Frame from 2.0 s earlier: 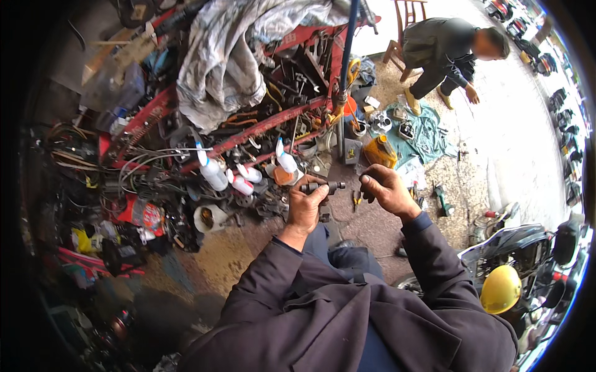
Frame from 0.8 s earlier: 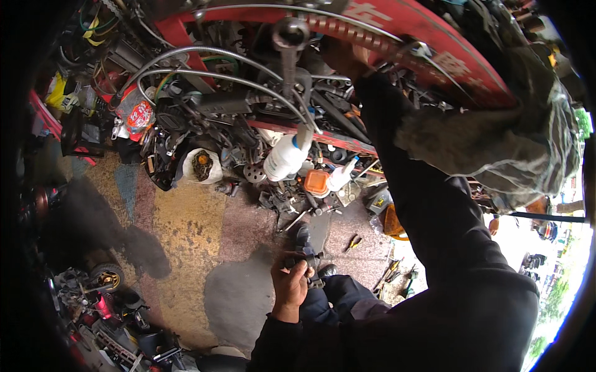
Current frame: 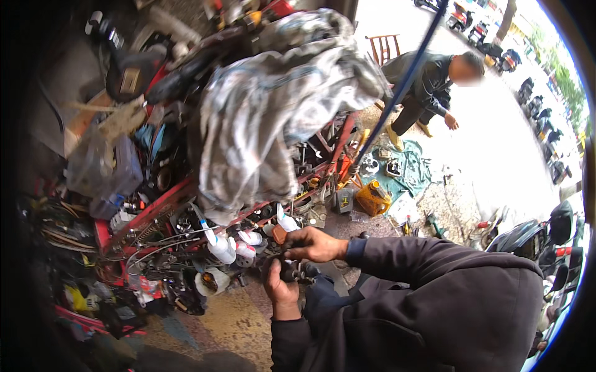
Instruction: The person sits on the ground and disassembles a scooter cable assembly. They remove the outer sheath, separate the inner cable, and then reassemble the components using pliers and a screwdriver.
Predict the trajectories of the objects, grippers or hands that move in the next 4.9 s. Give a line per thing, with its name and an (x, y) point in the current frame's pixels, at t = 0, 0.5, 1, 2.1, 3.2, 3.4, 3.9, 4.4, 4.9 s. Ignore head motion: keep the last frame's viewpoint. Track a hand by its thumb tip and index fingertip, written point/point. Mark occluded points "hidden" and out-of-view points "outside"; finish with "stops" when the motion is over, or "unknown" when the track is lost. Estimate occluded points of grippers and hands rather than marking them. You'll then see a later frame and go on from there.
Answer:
dark metal chain breaker tool: (292, 272) (355, 243) (380, 227) (375, 228) (346, 245) (336, 259) (344, 243) (292, 162) (343, 175)
long T-handle socket wrench: hidden hidden hidden hidden hidden hidden (385, 12) (372, 27) (462, 98)
dirty grey-white cloth: (270, 107) (270, 107) (270, 107) (270, 107) (270, 107) (270, 107) (270, 107) (280, 102) (268, 119)
left hand: (273, 261)/(277, 253) (346, 226)/(345, 224) (368, 213)/(368, 212) (362, 218)/(362, 216) (331, 231)/(328, 229) (320, 247)/(316, 243) (328, 226)/(328, 224) (279, 123)/(250, 98) (329, 135)/(328, 129)
right hand: (286, 256)/(288, 254) (382, 185)/(377, 185) (357, 141)/(351, 139) (322, 124)/(316, 133) (369, 68)/(349, 70) (364, 67)/(344, 69) (400, 9)/(397, 2) (373, 3)/outside unknown

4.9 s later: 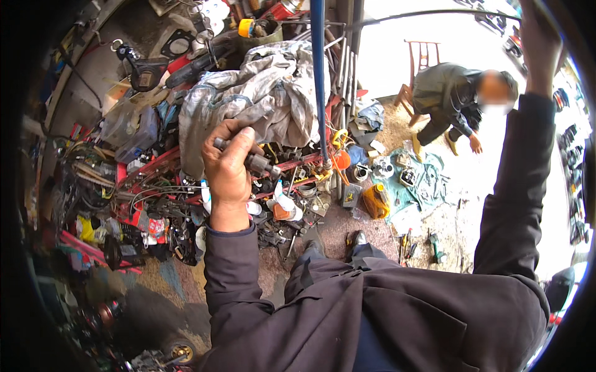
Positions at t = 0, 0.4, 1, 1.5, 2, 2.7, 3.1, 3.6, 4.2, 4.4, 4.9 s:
dark metal chain breaker tool: (255, 162) (302, 197) (364, 283) (392, 314) (410, 304) (396, 313) (387, 294) (399, 312) (402, 316) (402, 320) (397, 316)
long T-handle socket wrench: (389, 106) (449, 182) (474, 294) (435, 322) (436, 309) (430, 300) (430, 304) (470, 344) (466, 334) (464, 332) (466, 338)
left hand: (247, 131)/(252, 126) (314, 167)/(318, 168) (394, 263)/(394, 264) (421, 302)/(422, 294) (405, 305)/(414, 294) (389, 314)/(401, 304) (381, 298)/(398, 275) (394, 310)/(407, 303) (401, 313)/(412, 306) (401, 316)/(413, 311) (393, 311)/(409, 307)

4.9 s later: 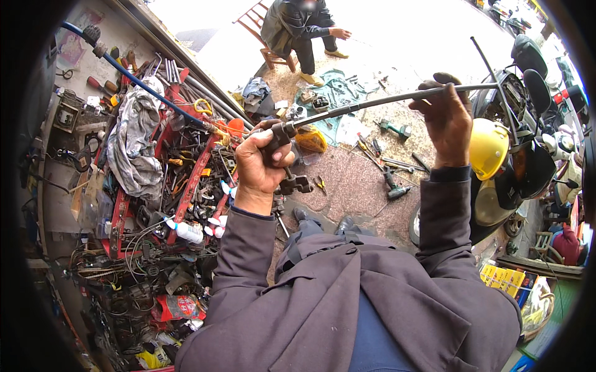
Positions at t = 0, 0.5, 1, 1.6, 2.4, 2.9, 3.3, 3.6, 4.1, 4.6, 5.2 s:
dark metal chain breaker tool: (278, 139) (277, 141) (281, 145) (249, 144) (250, 144) (236, 146) (237, 151) (234, 152) (237, 156) (236, 154) (263, 156)
long T-handle socket wrench: (386, 100) (390, 83) (391, 99) (357, 130) (358, 132) (354, 128) (350, 136) (343, 138) (347, 143) (346, 137) (375, 115)
left hand: (263, 135)/(275, 122) (262, 138)/(271, 124) (265, 142)/(273, 130) (234, 139)/(239, 143) (236, 131)/(240, 142) (222, 133)/(228, 141) (224, 140)/(223, 153) (220, 139)/(220, 151) (225, 144)/(224, 158) (224, 142)/(222, 156) (253, 144)/(261, 153)
right hand: (452, 86)/(437, 73) (494, 62)/(468, 32) (494, 69)/(497, 55) (429, 111)/(428, 106) (430, 114)/(430, 120) (445, 125)/(443, 94) (431, 127)/(434, 138) (424, 129)/(424, 141) (427, 136)/(436, 146) (426, 122)/(434, 129) (517, 92)/(492, 55)

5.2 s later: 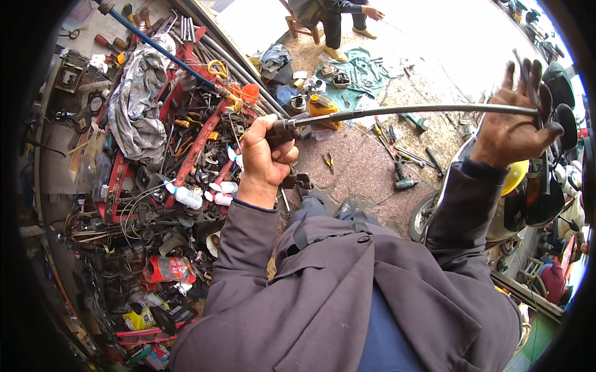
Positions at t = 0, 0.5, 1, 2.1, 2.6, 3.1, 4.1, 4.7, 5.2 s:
dark metal chain breaker tool: (278, 133) (274, 136) (280, 116) (272, 95) (265, 104) (304, 142) (332, 128) (324, 125) (329, 127)
long T-handle socket wrench: (410, 109) (387, 110) (384, 93) (356, 71) (369, 116) (372, 172) (356, 165) stops
yellow and black needle-nose pliers: (330, 163) (330, 163) (330, 163) (330, 163) (330, 163) (330, 163) (330, 160) (339, 138) (358, 125)
left hand: (269, 117)/(277, 129) (262, 121)/(269, 132) (275, 106)/(278, 103) (267, 86)/(268, 85) (256, 96)/(265, 92) (295, 131)/(300, 131) (328, 122)/(332, 124) (320, 120)/(323, 121) (325, 121)/(329, 123)
right hand: (559, 131)/(545, 86) (494, 87)/(465, 82) (508, 87)/(486, 57) (379, 62)/(377, 62) (388, 100)/(383, 102) (373, 158)/(372, 159) (331, 164)/(331, 162) (342, 143)/(341, 140) (352, 128)/(349, 125)

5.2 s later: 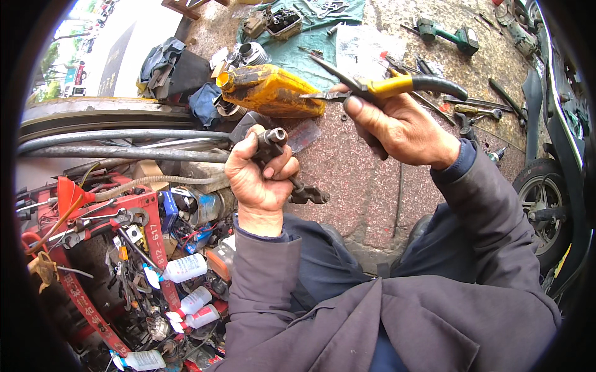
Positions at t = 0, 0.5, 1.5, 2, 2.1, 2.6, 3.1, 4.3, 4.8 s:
dark metal chain breaker tool: (268, 149) (277, 153) (269, 157) (284, 153) (291, 150) (292, 155) (278, 146) (305, 142) (304, 141)
yellow and black needle-nose pliers: (372, 91) (360, 129) (371, 123) (358, 145) (360, 151) (371, 122) (358, 121) (351, 187) (351, 187)
left hand: (245, 138)/(258, 137) (259, 143)/(258, 151) (241, 150)/(252, 150) (271, 146)/(268, 150) (279, 144)/(274, 149) (280, 147)/(274, 152) (262, 140)/(259, 149) (280, 129)/(290, 138) (283, 127)/(292, 135)
right hand: (347, 117)/(334, 106) (335, 157)/(322, 147) (352, 144)/(339, 126) (362, 155)/(345, 143) (369, 156)/(350, 138) (364, 143)/(346, 151) (345, 134)/(333, 144) (326, 137)/(331, 143) (328, 137)/(326, 130)

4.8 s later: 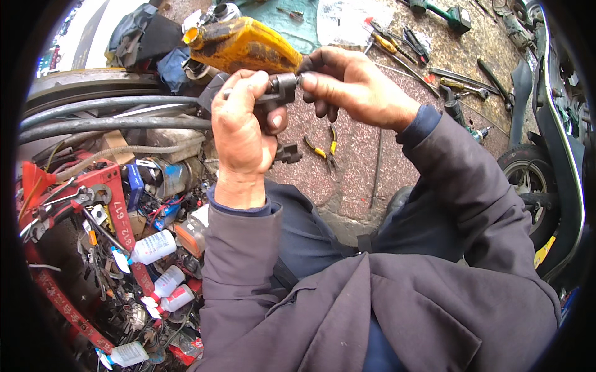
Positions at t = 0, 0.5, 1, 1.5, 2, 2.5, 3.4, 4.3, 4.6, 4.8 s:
dark metal chain breaker tool: (277, 90) (253, 89) (246, 88) (256, 84) (263, 86) (274, 88) (283, 86) (289, 89) (292, 90) (296, 88)
thin metal pin: (300, 79) (339, 95) (327, 89) (293, 73) (303, 74) (310, 78) (332, 79) (322, 83) stops
left hand: (253, 74)/(263, 84) (230, 82)/(235, 81) (224, 83)/(226, 85) (232, 78)/(237, 84) (240, 83)/(241, 82) (253, 83)/(269, 65) (253, 69)/(275, 72) (263, 69)/(281, 76) (260, 65)/(288, 73) (260, 64)/(290, 72)
right hand: (306, 87)/(303, 81) (349, 93)/(341, 84) (317, 77)/(317, 72) (307, 79)/(302, 68) (316, 86)/(319, 70) (316, 80)/(317, 81) (322, 76)/(329, 72) (327, 90)/(336, 84) (324, 89)/(328, 83) (325, 92)/(329, 83)

